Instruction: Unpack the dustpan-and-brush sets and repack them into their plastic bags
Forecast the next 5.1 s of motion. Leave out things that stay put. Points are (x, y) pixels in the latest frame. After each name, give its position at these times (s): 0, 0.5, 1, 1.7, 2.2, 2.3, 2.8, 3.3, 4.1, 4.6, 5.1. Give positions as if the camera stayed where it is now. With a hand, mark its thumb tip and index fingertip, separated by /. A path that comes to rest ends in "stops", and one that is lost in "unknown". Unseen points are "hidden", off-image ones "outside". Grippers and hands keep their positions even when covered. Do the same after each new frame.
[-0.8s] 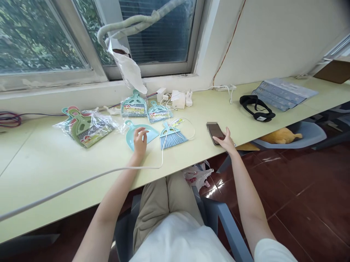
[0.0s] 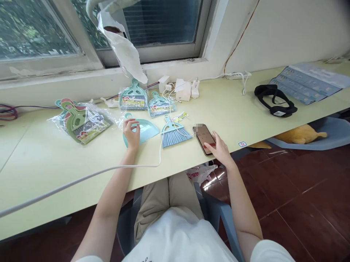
smartphone: (205, 138) (206, 139) (206, 139) (206, 139) (205, 135) (210, 132) (220, 131) stops
light blue dustpan: (143, 130) (143, 130) (143, 130) (143, 130) (143, 130) (143, 130) (140, 132) (134, 130) (137, 131) stops
long white cable: (160, 152) (160, 152) (160, 152) (160, 152) (160, 152) (160, 152) (160, 152) (163, 149) (168, 144) (148, 150) (108, 161)
left hand: (137, 125)/(139, 122) (138, 127)/(136, 119) (138, 127)/(138, 120) (138, 128)/(141, 122) (136, 125)/(137, 121) (129, 124)/(129, 120) (126, 129)/(128, 127) (122, 123)/(122, 123) (125, 123)/(128, 124) (130, 125)/(132, 125) unknown
right hand: (205, 144)/(212, 130) (211, 136)/(215, 125) (205, 129)/(207, 118) (206, 128)/(208, 120) (203, 145)/(215, 128) (208, 141)/(219, 126) (172, 171)/(166, 171) unknown

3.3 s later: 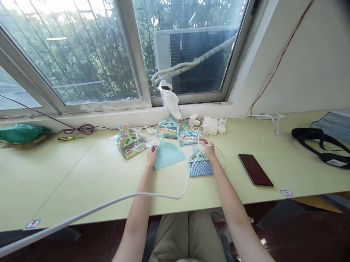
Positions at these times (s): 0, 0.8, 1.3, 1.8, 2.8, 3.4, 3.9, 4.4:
light blue dustpan: (167, 154) (170, 155) (172, 156) (172, 156) (172, 155) (170, 155) (176, 162) (177, 165)
small blue hand brush: (200, 163) (200, 163) (200, 163) (200, 163) (199, 176) (179, 174) (176, 162) (176, 165)
long white cable: (192, 176) (195, 173) (177, 174) (147, 175) (159, 181) stops
left hand: (159, 147)/(158, 147) (162, 147)/(162, 148) (165, 149)/(166, 149) unknown

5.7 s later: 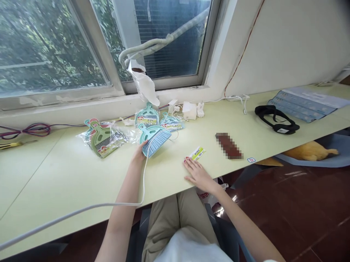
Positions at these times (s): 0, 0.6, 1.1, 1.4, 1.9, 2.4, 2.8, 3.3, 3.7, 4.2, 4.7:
light blue dustpan: (154, 138) (154, 139) (142, 134) (143, 135) (145, 135) (145, 134) (148, 135) (153, 135) stops
small blue hand brush: (154, 139) (155, 140) (142, 135) (143, 135) (146, 136) (146, 135) (148, 135) (153, 135) stops
colorful paper label: (196, 154) (176, 185) (157, 154) (144, 144) (151, 135) (152, 135) (154, 138) (159, 138) stops
left hand: (149, 140)/(150, 137) (148, 141)/(146, 136) (142, 140)/(140, 137) unknown
right hand: (184, 176)/(181, 162) (178, 197)/(168, 197) (159, 155)/(156, 147) (147, 155)/(137, 155) (151, 145)/(145, 139) (150, 147)/(146, 138) (160, 138)/(164, 129) (160, 139)/(161, 138) stops

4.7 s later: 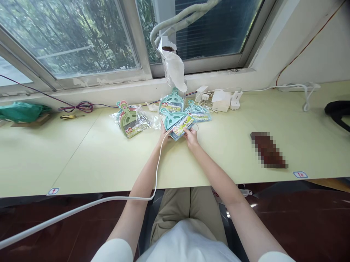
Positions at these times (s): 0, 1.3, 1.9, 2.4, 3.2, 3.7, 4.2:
light blue dustpan: (177, 122) (181, 121) (180, 121) (180, 121) (178, 122) (177, 123) (185, 119)
small blue hand brush: (177, 122) (181, 120) (180, 120) (180, 120) (178, 122) (177, 122) (185, 119)
left hand: (174, 130)/(163, 119) (176, 129)/(171, 123) (176, 129)/(171, 124) (175, 130)/(170, 124) (176, 132)/(173, 124) (176, 133)/(172, 125) (164, 132)/(165, 125)
right hand: (183, 128)/(184, 127) (184, 127)/(187, 124) (186, 126)/(187, 125) (187, 126)/(188, 125) (185, 126)/(186, 126) (181, 128)/(185, 126) (189, 125)/(192, 123)

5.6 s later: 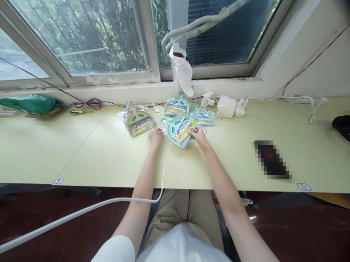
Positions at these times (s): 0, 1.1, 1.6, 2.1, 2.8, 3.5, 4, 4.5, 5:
light blue dustpan: (181, 129) (177, 129) (178, 129) (179, 126) (188, 122) (187, 122) (186, 125) (184, 124) (181, 123)
small blue hand brush: (182, 129) (178, 130) (179, 129) (179, 126) (188, 122) (187, 122) (186, 124) (184, 124) (181, 122)
clear plastic bag: (159, 124) (157, 122) (161, 118) (166, 115) (182, 121) (185, 123) (184, 125) (184, 126) (182, 125)
left hand: (160, 133)/(163, 131) (161, 125)/(162, 124) (167, 126)/(170, 125) (164, 122)/(165, 121) (183, 133)/(187, 130) (183, 131)/(185, 129) (184, 136)/(184, 131) (183, 137)/(182, 132) (178, 134)/(178, 129)

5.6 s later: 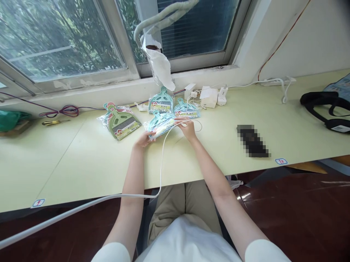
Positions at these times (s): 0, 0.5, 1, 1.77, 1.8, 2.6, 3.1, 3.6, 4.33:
light blue dustpan: (161, 124) (163, 124) (166, 122) (162, 123) (161, 124) (137, 124) (123, 123) stops
small blue hand brush: (161, 123) (163, 123) (166, 121) (162, 123) (161, 124) (137, 124) (124, 123) stops
colorful paper label: (164, 129) (166, 131) (168, 129) (165, 131) (164, 132) (142, 130) (129, 129) stops
clear plastic bag: (161, 124) (163, 125) (165, 123) (163, 125) (161, 126) (137, 125) (123, 124) stops
left hand: (156, 133)/(158, 131) (160, 136)/(160, 136) (161, 137)/(163, 125) (157, 134)/(155, 133) (155, 134)/(153, 134) unknown
right hand: (175, 123)/(175, 124) (177, 124)/(176, 122) (179, 125)/(179, 123) (174, 127)/(176, 122) (173, 128)/(174, 123) (233, 170)/(226, 166) (263, 140)/(268, 133) (238, 135)/(259, 126) (239, 132)/(257, 130)

